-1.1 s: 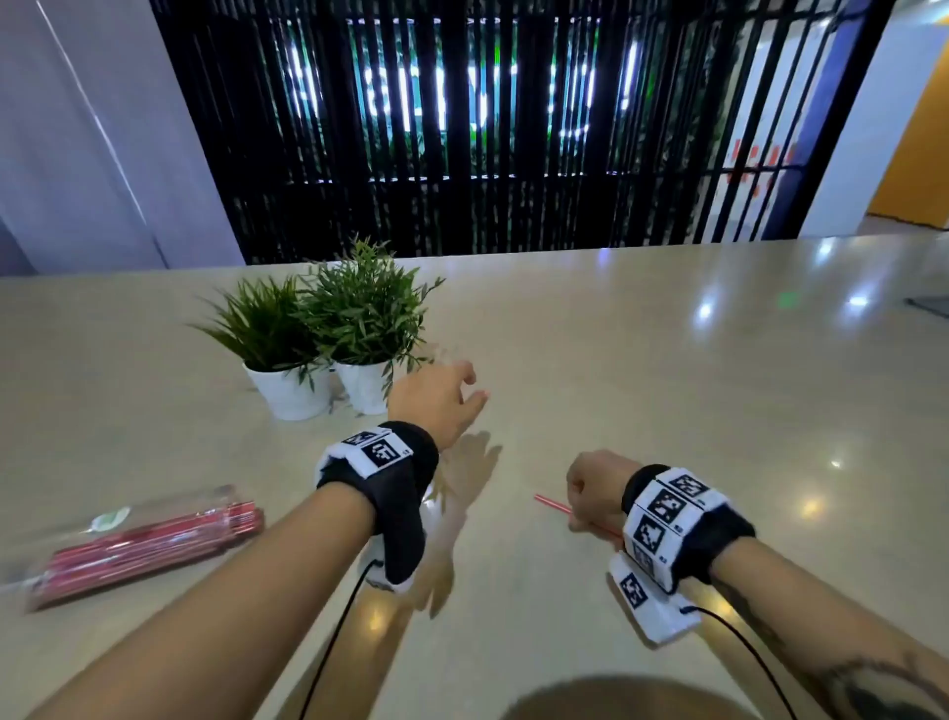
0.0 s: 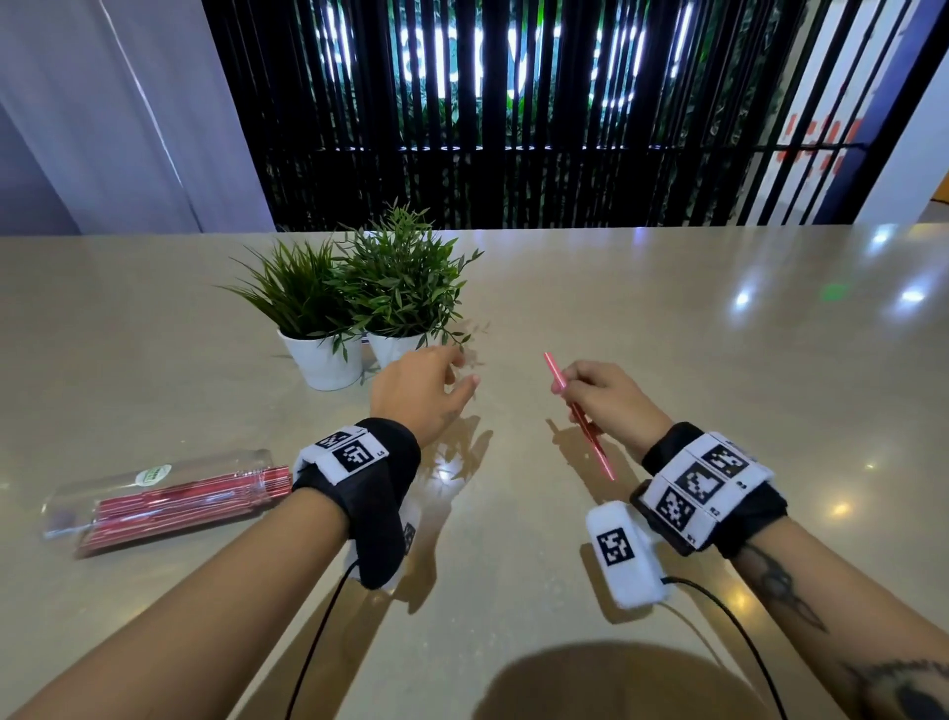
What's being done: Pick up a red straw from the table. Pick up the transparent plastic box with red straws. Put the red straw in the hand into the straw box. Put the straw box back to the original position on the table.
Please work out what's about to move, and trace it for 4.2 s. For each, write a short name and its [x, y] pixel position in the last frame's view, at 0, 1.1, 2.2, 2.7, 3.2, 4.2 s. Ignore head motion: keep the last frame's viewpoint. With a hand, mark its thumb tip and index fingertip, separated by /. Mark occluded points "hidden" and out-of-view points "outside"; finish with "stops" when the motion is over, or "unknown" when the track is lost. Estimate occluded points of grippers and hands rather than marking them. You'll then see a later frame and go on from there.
red straw: [580, 416] [345, 403] [501, 168] [477, 240] hidden hidden
transparent plastic box of red straws: [166, 502] [167, 508] [393, 317] [449, 275] [481, 281] [542, 329]
left hand: [477, 366]/[461, 358] [204, 514]/[201, 447] [462, 367]/[401, 319] [522, 313]/[446, 276] [529, 312]/[465, 287] [516, 364]/[505, 308]
right hand: [562, 383]/[550, 391] [345, 375]/[344, 375] [511, 140]/[514, 143] [485, 154]/[483, 201] [484, 314]/[511, 283] [543, 347]/[553, 311]

